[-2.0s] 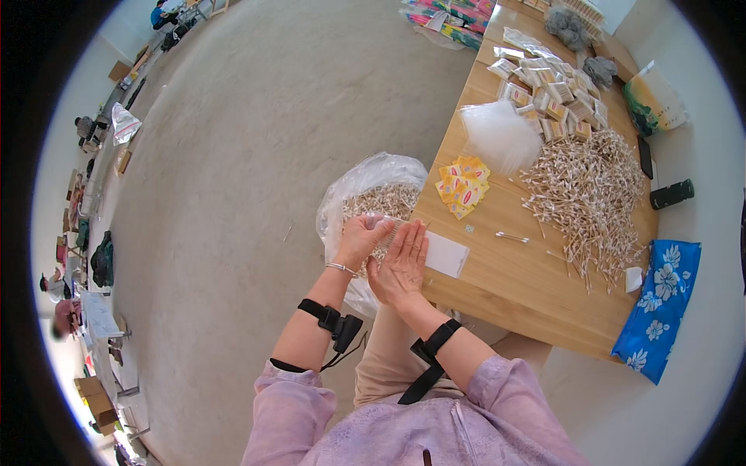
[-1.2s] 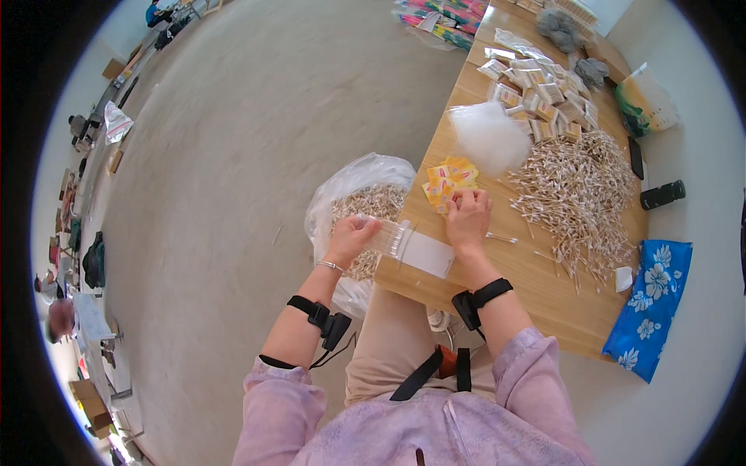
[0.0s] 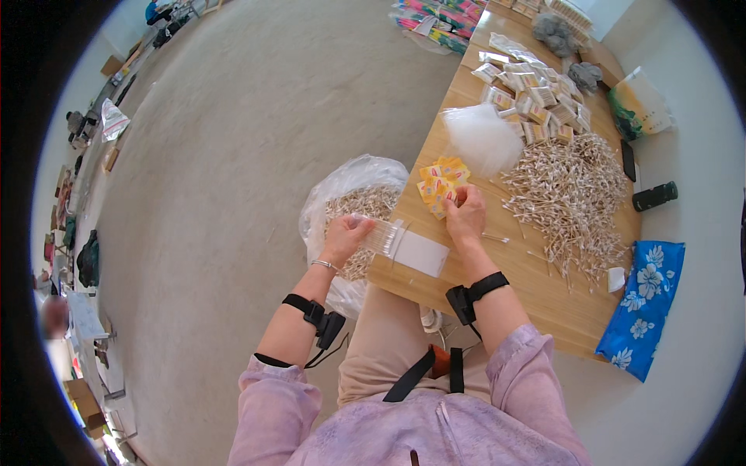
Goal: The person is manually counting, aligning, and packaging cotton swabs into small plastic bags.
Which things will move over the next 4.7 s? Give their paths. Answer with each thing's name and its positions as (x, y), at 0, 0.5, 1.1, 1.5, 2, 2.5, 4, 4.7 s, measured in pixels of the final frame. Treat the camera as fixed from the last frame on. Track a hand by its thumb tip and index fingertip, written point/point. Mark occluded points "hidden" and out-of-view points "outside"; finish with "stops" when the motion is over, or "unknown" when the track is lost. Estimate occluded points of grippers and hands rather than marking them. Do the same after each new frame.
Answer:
yellow paper label: (451, 198) (460, 198) (399, 242) (395, 237) (381, 235) stops
left hand: (372, 222)/(373, 226) (374, 222)/(374, 226) (375, 221)/(374, 227) (376, 222)/(377, 224) (376, 221)/(377, 224) (375, 221)/(377, 224) (361, 233)/(362, 229) (351, 230)/(348, 222)
right hand: (446, 200)/(457, 193) (462, 194)/(469, 196) (406, 236)/(410, 235) (402, 231)/(405, 231) (393, 232)/(397, 232) (395, 252)/(396, 246) (373, 287)/(394, 252) (417, 263)/(429, 232)

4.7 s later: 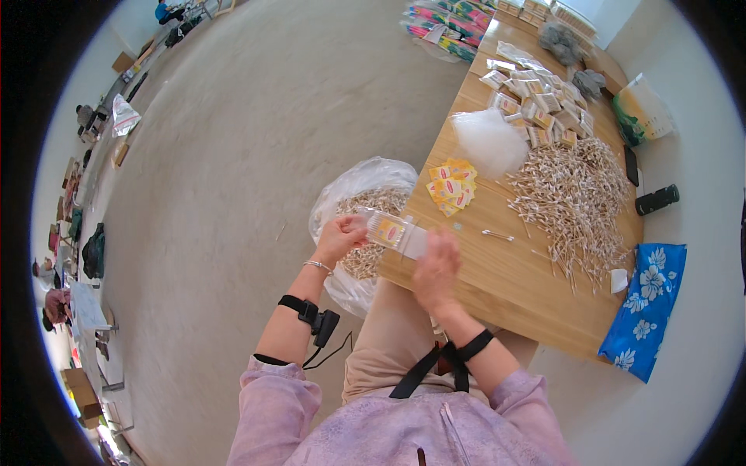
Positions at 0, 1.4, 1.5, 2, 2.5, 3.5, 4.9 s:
small bunch of cotton swabs: hidden (492, 254) (496, 263) (494, 264) (492, 263) (506, 270) (494, 266)
left hand: (362, 227)/(359, 220) (491, 277)/(492, 272) (491, 278)/(492, 272) (480, 248)/(479, 243) (477, 249)/(478, 246) (515, 240)/(508, 229) (503, 226)/(498, 221)
right hand: (425, 259)/(437, 230) (506, 257)/(508, 248) (514, 256)/(516, 249) (527, 257)/(531, 253) (507, 262)/(509, 262) (526, 262)/(530, 253) (516, 260)/(514, 252)

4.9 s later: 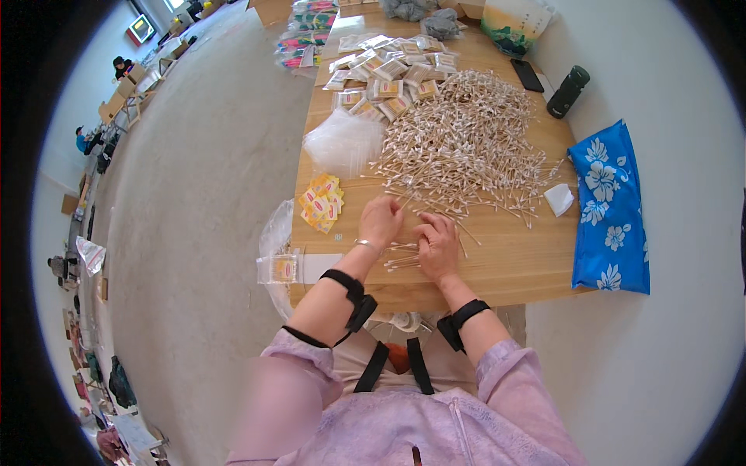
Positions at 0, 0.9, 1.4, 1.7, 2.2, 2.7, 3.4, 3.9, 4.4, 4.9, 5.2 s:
small bunch of cotton swabs: (403, 254) (406, 257) (405, 259) (392, 256) (392, 258) (397, 259) (395, 266) (389, 265) stops
left hand: (400, 211)/(394, 208) (408, 267)/(404, 246) (395, 250)/(384, 227) (370, 238)/(369, 224) (367, 235)/(370, 224) (360, 240)/(367, 225) (354, 244)/(365, 228) (355, 246)/(367, 230) (361, 248)/(364, 230) (352, 244)/(362, 228) (355, 243)/(365, 228)
right hand: (424, 237)/(418, 231) (436, 238)/(445, 218) (424, 242)/(422, 240) (395, 267)/(405, 239) (384, 286)/(401, 244) (419, 244)/(425, 223) (414, 251)/(413, 231) (409, 240)/(416, 225) (426, 225)/(428, 224) (410, 245)/(407, 233) (399, 245)/(401, 227)

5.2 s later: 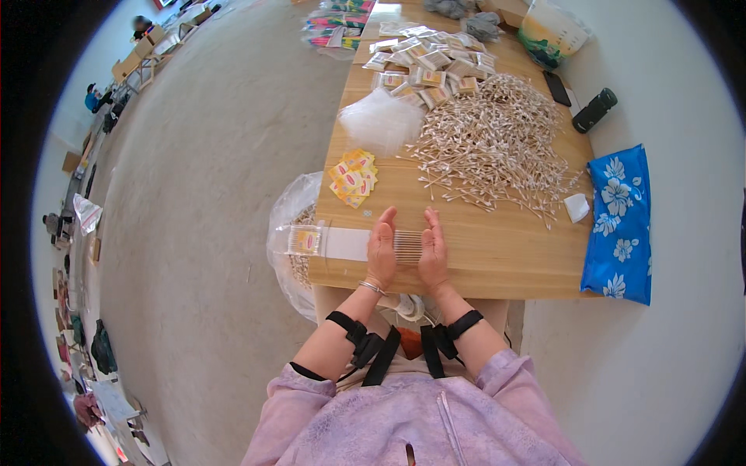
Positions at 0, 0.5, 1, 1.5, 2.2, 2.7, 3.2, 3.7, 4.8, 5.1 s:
left hand: (382, 222)/(390, 209) (379, 223)/(391, 210) (377, 222)/(390, 210) (381, 223)/(392, 212) (381, 222)/(393, 212) (403, 291)/(401, 258) (412, 292)/(402, 252) (413, 286)/(401, 249) (399, 271)/(402, 237) (400, 267)/(402, 234)
right hand: (425, 230)/(427, 212) (428, 234)/(429, 215) (404, 261)/(416, 220) (420, 237)/(430, 214) (396, 277)/(419, 232) stops

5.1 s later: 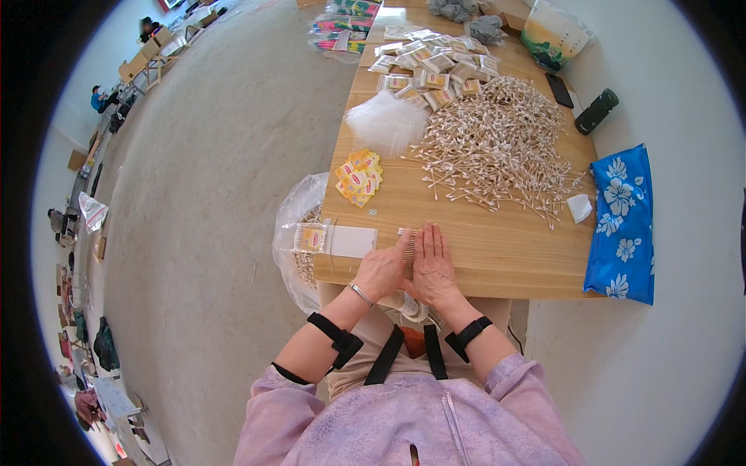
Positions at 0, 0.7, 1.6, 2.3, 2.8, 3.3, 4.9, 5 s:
small clear bag of cotton swabs: (310, 238) (310, 238) (310, 238) (310, 238) (329, 242) (326, 240) (319, 237) (320, 236)
yellow paper label: (312, 238) (312, 238) (312, 238) (312, 238) (327, 242) (323, 240) stops
small bunch of cotton swabs: (410, 243) (407, 247) (360, 242) (360, 242) (348, 241) (336, 240) hidden hidden
left hand: (404, 266)/(406, 234) (403, 256)/(400, 234) (343, 223)/(351, 214) (344, 228)/(344, 214) (313, 224)/(323, 219) (305, 223)/(320, 219) (292, 219)/(316, 211) (292, 219)/(316, 211)
right hand: (401, 273)/(423, 230) (397, 281)/(422, 236) (354, 267)/(371, 229) (357, 266)/(376, 228) unknown

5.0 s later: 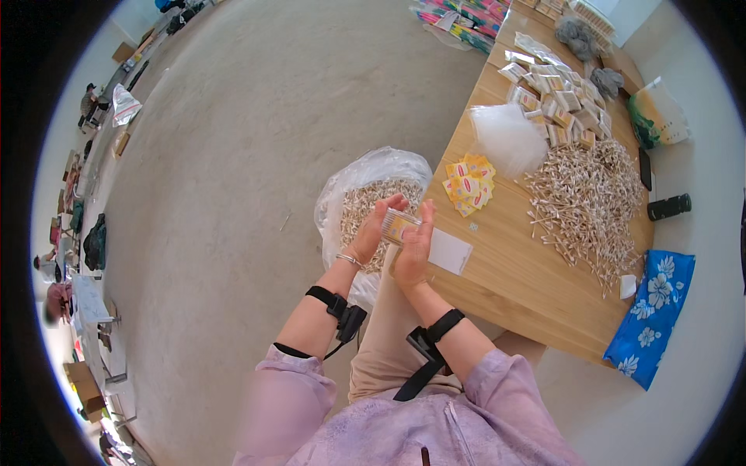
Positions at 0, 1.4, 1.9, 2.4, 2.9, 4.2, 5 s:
left hand: (379, 199)/(399, 196) (538, 208)/(539, 174) (544, 183)/(545, 159) (536, 211)/(535, 197) (499, 257)/(506, 244) (499, 264)/(501, 258) (496, 269)/(501, 264)
right hand: (408, 227)/(421, 205) (523, 269)/(539, 255) (522, 269)/(539, 256) (520, 271)/(538, 257) (529, 258)/(542, 239) (514, 268)/(519, 259) (540, 266)/(541, 264)

